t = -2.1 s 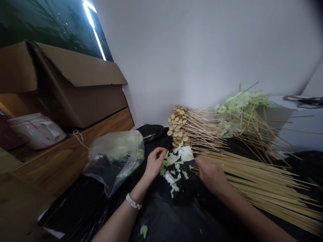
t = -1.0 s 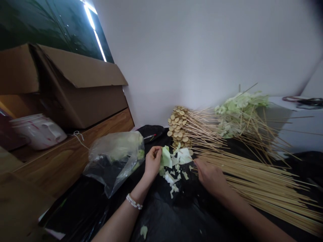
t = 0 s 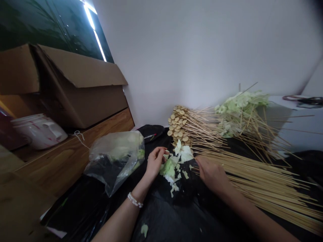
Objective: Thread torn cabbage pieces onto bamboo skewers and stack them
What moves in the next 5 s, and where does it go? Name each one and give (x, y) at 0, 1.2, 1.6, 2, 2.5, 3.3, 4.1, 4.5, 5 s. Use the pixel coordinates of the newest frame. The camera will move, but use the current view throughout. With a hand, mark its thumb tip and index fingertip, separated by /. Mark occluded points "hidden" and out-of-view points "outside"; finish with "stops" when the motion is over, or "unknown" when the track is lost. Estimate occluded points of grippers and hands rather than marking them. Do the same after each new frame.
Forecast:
bamboo skewer with pale cabbage: (186, 155) (186, 156) (187, 152) (186, 153) (188, 157) (185, 153) (180, 161) (182, 162) (178, 157)
pale cabbage piece: hidden (166, 150) (171, 150) (177, 158) (184, 165) (188, 154) (182, 160) (183, 159) (173, 151)
small pale cabbage piece: hidden hidden hidden (152, 162) (152, 162) (166, 149) (167, 148) (171, 152) (163, 145)
left hand: (165, 150)/(168, 151) (162, 151)/(162, 153) (165, 149)/(163, 151) (174, 157)/(173, 152) (184, 170)/(185, 164) (167, 150)/(165, 150) (167, 151)/(165, 148) (169, 155)/(170, 151) (162, 149)/(160, 145)
right hand: (198, 163)/(196, 166) (197, 163)/(195, 166) (197, 159)/(194, 163) (191, 164)/(193, 164) (189, 168)/(194, 168) (191, 166)/(195, 168) (190, 167)/(188, 172) (190, 168)/(188, 173) (191, 165)/(190, 169)

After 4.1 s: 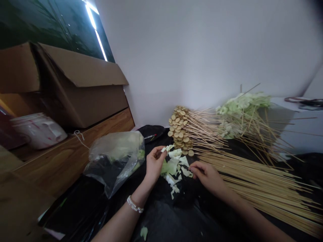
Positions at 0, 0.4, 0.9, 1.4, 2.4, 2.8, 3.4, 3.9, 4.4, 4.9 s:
bamboo skewer with pale cabbage: (181, 162) (183, 162) (179, 157) (195, 135) (247, 106) (240, 104) stops
pale cabbage piece: (183, 161) (184, 160) (174, 152) (184, 124) hidden hidden hidden hidden hidden hidden
small pale cabbage piece: (168, 149) (172, 152) (164, 146) (177, 117) hidden hidden hidden hidden hidden hidden
left hand: (168, 151)/(166, 148) (170, 155)/(170, 151) (163, 149)/(161, 146) (164, 149)/(159, 141) (165, 151)/(163, 147) (165, 151)/(164, 147) (167, 153)/(170, 152) stops
right hand: (190, 168)/(189, 173) (191, 168)/(189, 174) (192, 166)/(191, 170) (211, 146)/(207, 147) (255, 109)/(257, 109) (265, 114)/(268, 113) (210, 159)/(210, 164) (217, 173)/(216, 177) (213, 169)/(215, 176) (214, 169)/(214, 174)

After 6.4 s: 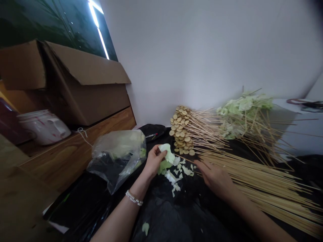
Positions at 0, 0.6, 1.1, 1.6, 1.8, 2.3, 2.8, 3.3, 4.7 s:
pale green cabbage piece: (166, 151) (171, 154) (174, 154) (177, 152) (182, 157) (189, 155) (189, 156) (189, 156) (187, 159)
white cabbage strip: hidden hidden hidden hidden hidden (177, 159) (176, 159) (173, 155) (181, 155)
left hand: (169, 151)/(165, 147) (174, 153)/(171, 153) (177, 156)/(171, 153) (178, 156)/(173, 156) (182, 161)/(178, 160) (180, 166)/(180, 168) (175, 167)/(178, 165) (171, 158)/(173, 156) (168, 152)/(170, 152)

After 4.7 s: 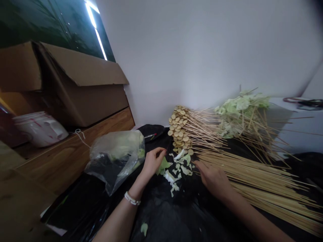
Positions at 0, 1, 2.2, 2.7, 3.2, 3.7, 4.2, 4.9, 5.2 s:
large green cabbage piece: (163, 166) (163, 153) (167, 151) (163, 150) (165, 152) (166, 154) (171, 156) stops
white cabbage strip: (179, 155) (175, 162) (176, 160) (177, 159) (175, 160) (176, 160) (177, 158) stops
left hand: (166, 152)/(168, 152) (162, 148)/(157, 147) (167, 151)/(164, 150) (166, 148)/(163, 149) (167, 151)/(165, 151) (168, 152)/(166, 152) (170, 153)/(171, 151) (175, 157)/(175, 152) (176, 158)/(176, 151)
right hand: (202, 169)/(194, 163) (198, 172)/(191, 169) (197, 170)/(191, 168) (197, 170)/(192, 167) (196, 172)/(189, 169) (195, 171)/(189, 168) (196, 170)/(190, 167) stops

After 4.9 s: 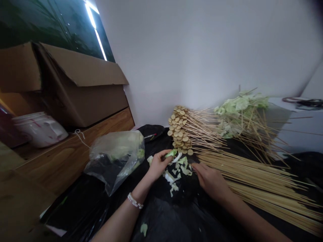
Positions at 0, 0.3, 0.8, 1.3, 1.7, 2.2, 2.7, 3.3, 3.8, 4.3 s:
large green cabbage piece: (172, 154) (172, 155) (173, 156) (174, 157) (174, 158) (175, 159) (181, 162) stops
pale green cabbage piece: (183, 161) (184, 162) (185, 163) (184, 162) (184, 163) (184, 163) (187, 168) stops
left hand: (175, 157)/(175, 152) (175, 159)/(176, 152) (176, 161)/(177, 153) (176, 161)/(178, 154) (176, 161)/(179, 154) (176, 162)/(180, 155) (177, 158)/(178, 155) (177, 160)/(179, 164) (174, 159)/(176, 159) (184, 167)/(182, 159)
right hand: (196, 169)/(191, 168) (198, 170)/(191, 168) (197, 172)/(192, 172) (197, 171)/(192, 172) (196, 171)/(191, 172) (196, 171)/(191, 173) (194, 169)/(194, 177) (194, 170)/(192, 176) (195, 172)/(189, 172) (195, 171)/(189, 171)

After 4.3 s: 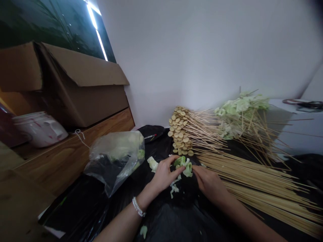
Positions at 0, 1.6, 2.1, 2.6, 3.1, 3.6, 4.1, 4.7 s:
bamboo skewer: (188, 167) (296, 73) (269, 101) (287, 96) stops
large green cabbage piece: (181, 161) (292, 51) (263, 91) (283, 93) stops
pale green cabbage piece: (188, 169) (287, 65) hidden hidden hidden hidden hidden hidden
left hand: (184, 168)/(183, 159) (166, 153)/(165, 147) (166, 153)/(166, 148) (166, 153)/(168, 150) stops
right hand: (195, 172)/(189, 172) (295, 101)/(296, 90) (273, 105)/(276, 106) (276, 121)/(275, 113) (228, 173)/(225, 177) (232, 182)/(230, 184) (246, 183)/(240, 182) (233, 165)/(230, 170)

